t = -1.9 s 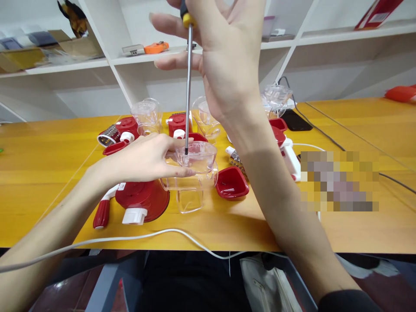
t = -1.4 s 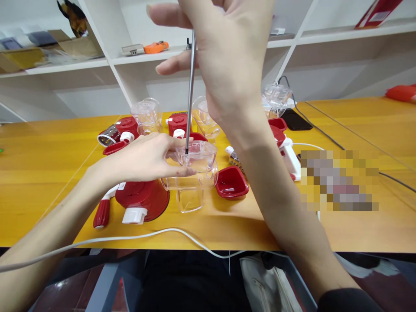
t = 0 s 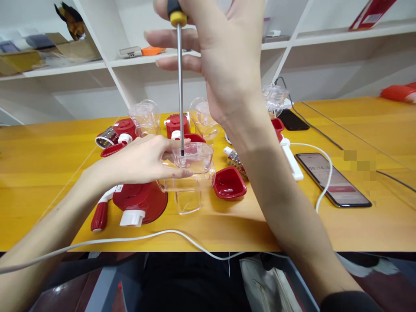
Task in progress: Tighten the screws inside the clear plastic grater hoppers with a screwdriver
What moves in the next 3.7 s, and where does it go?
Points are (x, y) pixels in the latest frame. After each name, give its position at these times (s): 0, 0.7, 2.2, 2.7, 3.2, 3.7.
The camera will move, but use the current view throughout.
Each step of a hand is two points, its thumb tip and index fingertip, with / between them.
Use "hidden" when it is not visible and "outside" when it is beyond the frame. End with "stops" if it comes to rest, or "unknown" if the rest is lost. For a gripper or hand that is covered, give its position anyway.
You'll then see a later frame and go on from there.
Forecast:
screwdriver with black and yellow handle: (179, 51) (187, 51) (182, 48) (202, 36) (206, 55) hidden

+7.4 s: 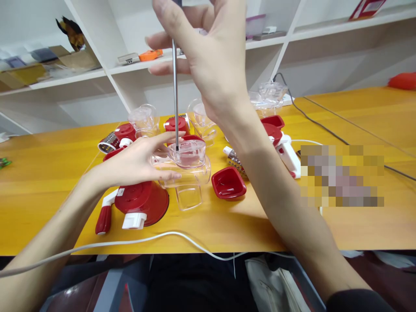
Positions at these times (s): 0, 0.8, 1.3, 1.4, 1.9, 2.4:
left hand: (182, 174)/(187, 139) (185, 183)/(193, 143) (186, 183)/(192, 148) stops

